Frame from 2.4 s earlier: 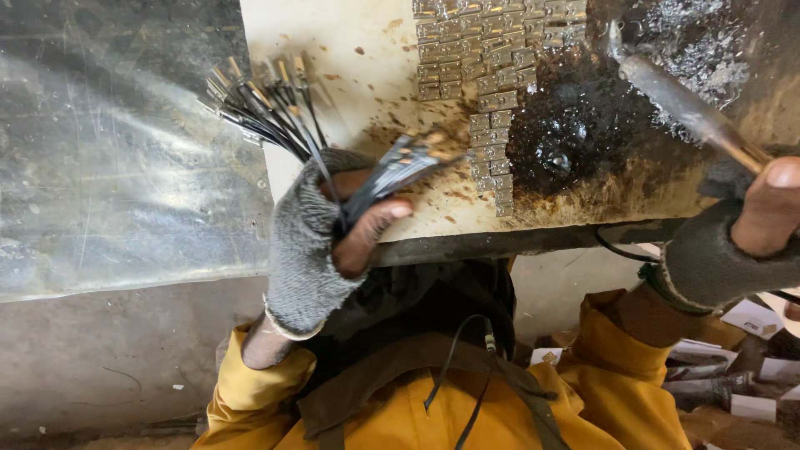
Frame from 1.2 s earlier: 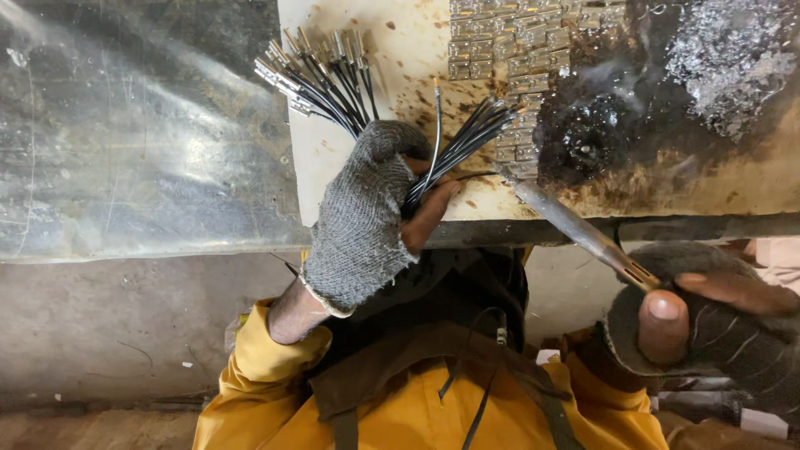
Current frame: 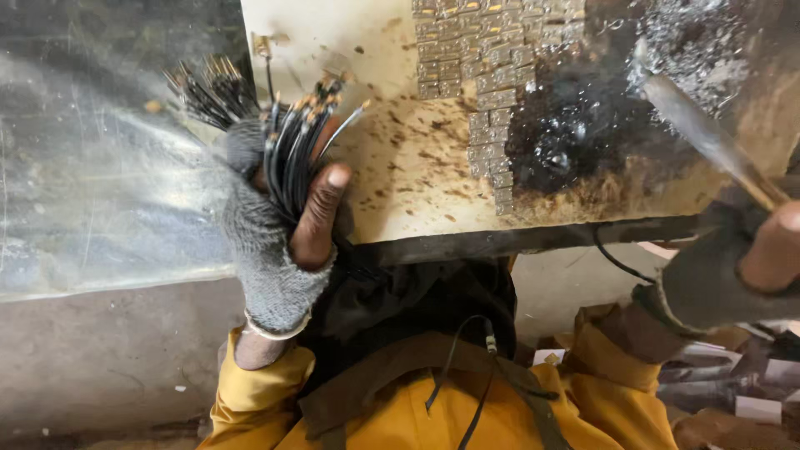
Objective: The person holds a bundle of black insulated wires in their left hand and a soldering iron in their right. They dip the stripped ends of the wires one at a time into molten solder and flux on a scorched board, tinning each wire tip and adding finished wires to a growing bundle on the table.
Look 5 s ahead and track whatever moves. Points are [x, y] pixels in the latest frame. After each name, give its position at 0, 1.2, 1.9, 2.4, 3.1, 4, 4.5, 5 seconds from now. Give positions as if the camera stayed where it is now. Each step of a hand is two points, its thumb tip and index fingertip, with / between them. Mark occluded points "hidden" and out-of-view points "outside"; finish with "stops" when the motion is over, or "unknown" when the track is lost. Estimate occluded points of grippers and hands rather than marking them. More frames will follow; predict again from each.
bundle of black wires: [288, 169] [381, 197] [403, 208] [407, 204] [403, 199] [334, 204] [401, 201] [411, 200]
soldering iron: [715, 140] [686, 163] [606, 234] [581, 244] [655, 224] [666, 171] [608, 239] [570, 244]
left hand: [347, 169]/[315, 134] [416, 203]/[385, 183] [425, 212]/[403, 193] [422, 208]/[394, 205] [424, 205]/[395, 187] [386, 211]/[351, 175] [429, 215]/[400, 199] [433, 208]/[406, 194]
right hand: [765, 163]/[752, 163] [764, 173]/[750, 176] [681, 286]/[676, 277] [663, 296]/[665, 285] [723, 294]/[695, 279] [744, 189]/[728, 189] [699, 302]/[680, 285] [675, 305]/[657, 286]

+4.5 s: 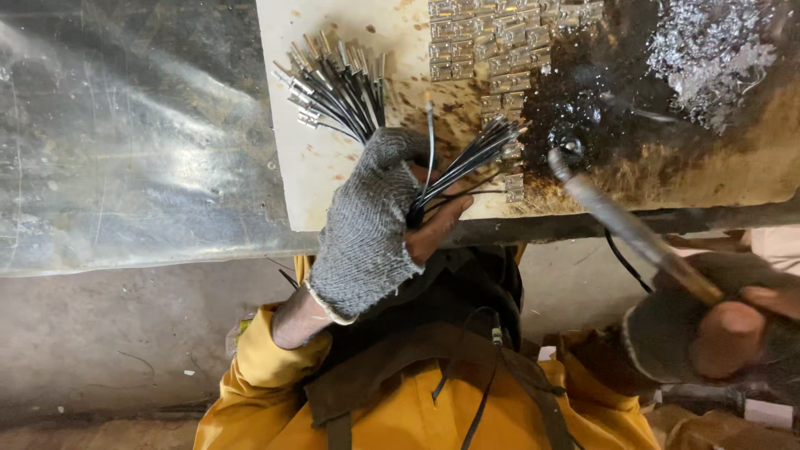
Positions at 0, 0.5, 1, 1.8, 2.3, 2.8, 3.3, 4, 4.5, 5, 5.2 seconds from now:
bundle of black wires: [435, 188] [446, 187] [453, 189] [404, 193] [350, 193] [387, 190] [427, 204] [451, 206] [456, 203] [389, 194] [273, 147]
soldering iron: [638, 235] [596, 240] [580, 251] [650, 219] [604, 221] [601, 227] [618, 230] [585, 254] [598, 243] [658, 232] [670, 225]
left hand: [464, 203]/[434, 186] [469, 195]/[441, 180] [467, 199]/[445, 184] [443, 196]/[417, 161] [393, 190]/[375, 169] [433, 197]/[414, 176] [458, 209]/[409, 202] [460, 215]/[426, 212] [462, 215]/[429, 211] [415, 195]/[383, 151] [329, 142]/[294, 112]
right hand: [735, 303]/[714, 284] [708, 306]/[688, 286] [699, 308]/[682, 287] [678, 261]/[657, 256] [670, 257]/[648, 255] [664, 255]/[638, 253] [666, 271]/[639, 272] [679, 293]/[655, 272] [685, 284]/[680, 268] [751, 315]/[729, 296] [735, 291]/[718, 278]

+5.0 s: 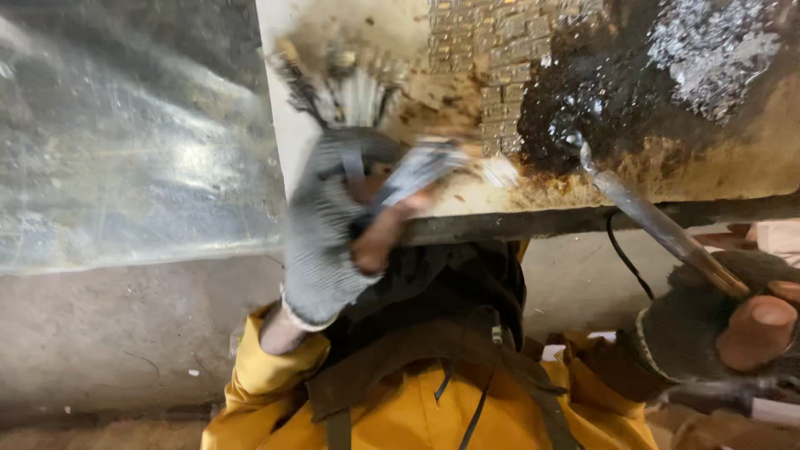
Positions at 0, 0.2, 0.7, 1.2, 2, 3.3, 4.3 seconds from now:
bundle of black wires: [388, 190] [271, 144] [349, 167] [395, 159] [408, 154] [303, 151] [378, 167]
soldering iron: [662, 229] [675, 222] [689, 144] [700, 144] [580, 222] [672, 199] [688, 166]
left hand: [414, 192]/[381, 148] [327, 139]/[292, 109] [398, 171]/[369, 150] [424, 173]/[412, 155] [438, 164]/[408, 152] [345, 145]/[315, 121] [411, 172]/[388, 155]
right hand: [758, 312]/[736, 293] [741, 288]/[724, 275] [728, 215]/[714, 216] [734, 199]/[717, 198] [695, 272]/[679, 249] [773, 236]/outside [738, 221]/[712, 209]

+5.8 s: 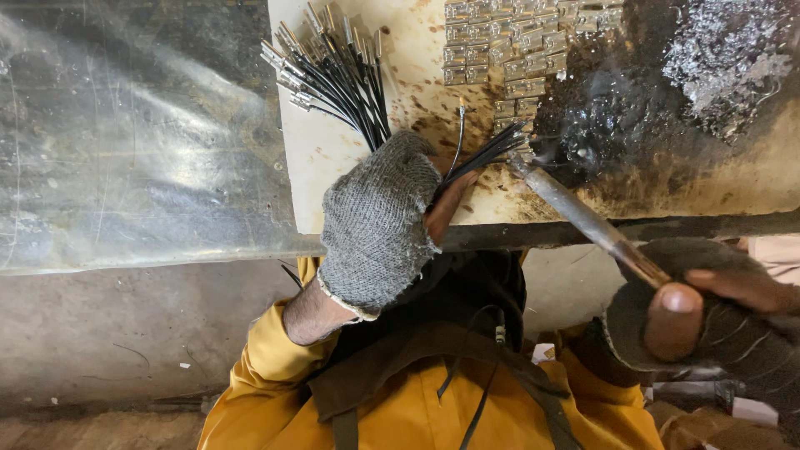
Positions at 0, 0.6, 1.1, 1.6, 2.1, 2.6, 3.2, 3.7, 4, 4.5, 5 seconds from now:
bundle of black wires: [452, 175] [435, 171] [441, 169] [452, 169] [452, 170] [449, 174] [440, 181] [232, 157] [329, 159] [401, 163] [417, 156]
soldering iron: [598, 229] [648, 217] [580, 221] [602, 216] [652, 217] [646, 222] [633, 219] [616, 208] [620, 210] [610, 220] [591, 220]
left hand: [469, 182]/[436, 184] [459, 181]/[419, 182] [463, 177]/[429, 179] [471, 176]/[437, 178] [466, 179]/[437, 175] [465, 186]/[432, 181] [465, 194]/[428, 183] [282, 161]/[254, 118] [374, 162]/[344, 133] [441, 176]/[407, 149] [443, 167]/[415, 153]
right hand: [667, 271]/[639, 278] [705, 280]/[694, 260] [693, 279]/[692, 261] [709, 272]/[712, 257] [710, 272]/[717, 258] [714, 270]/[722, 258] [715, 266]/[723, 258] [715, 259]/[724, 251] [718, 260]/[727, 253] [713, 262]/[723, 257] [709, 259]/[718, 255]

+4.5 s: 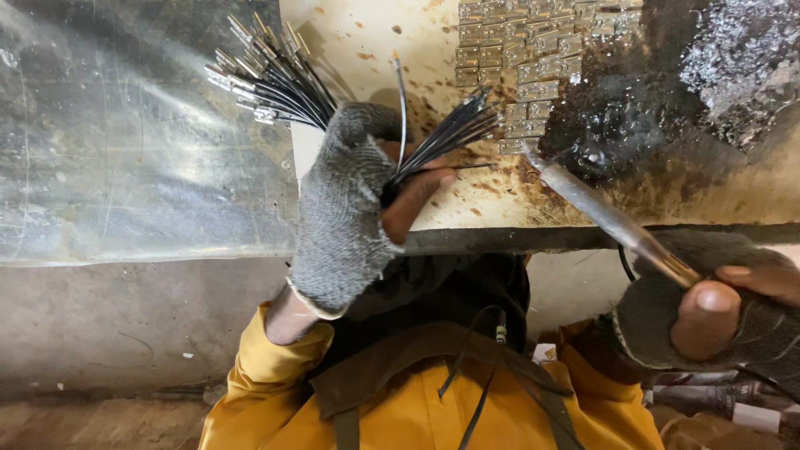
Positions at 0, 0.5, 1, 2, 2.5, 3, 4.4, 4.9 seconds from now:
bundle of black wires: [410, 162] [426, 155] [432, 151] [233, 140] [351, 168] [407, 154] [441, 149] [457, 150]
soldering iron: [616, 222] [597, 222] [602, 215] [682, 209] [730, 179] [732, 153] [706, 203] [632, 212]
left hand: [451, 176]/[417, 149] [452, 167]/[424, 153] [460, 162]/[431, 150] [280, 146]/[261, 115] [399, 178]/[360, 150] [443, 164]/[417, 150] [471, 161]/[440, 144] [479, 162]/[452, 145]
right hand: [720, 267]/[730, 262] [716, 264]/[725, 260] [725, 263]/[734, 262] [767, 266]/[773, 261] [777, 244]/[767, 238] [777, 218]/[764, 214] [766, 256]/[760, 243] [746, 277]/[744, 260]

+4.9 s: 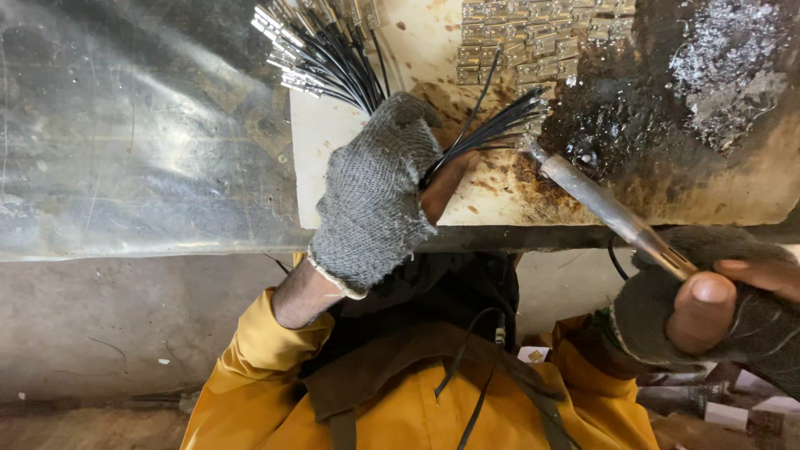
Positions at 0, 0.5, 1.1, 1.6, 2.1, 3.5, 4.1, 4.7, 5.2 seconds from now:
bundle of black wires: [452, 150] [455, 150] [452, 152] [286, 118] [319, 114] [442, 134] [441, 130] [228, 146] [333, 127]
soldering iron: [615, 216] [609, 210] [667, 213] [687, 208] [611, 216] [600, 199] [660, 198] [689, 190] [708, 154]
left hand: [475, 162]/[447, 146] [473, 160]/[440, 155] [466, 163]/[436, 153] [319, 126]/[306, 110] [365, 120]/[339, 105] [468, 140]/[426, 137] [466, 138]/[424, 124] [298, 151]/[281, 111] [370, 136]/[352, 114]
right hand: [720, 279]/[718, 263] [714, 276]/[712, 259] [711, 287]/[708, 268] [716, 294]/[711, 273] [713, 291]/[709, 270] [723, 272]/[716, 248] [743, 284]/[722, 256] [746, 265]/[717, 254] [786, 224]/outside

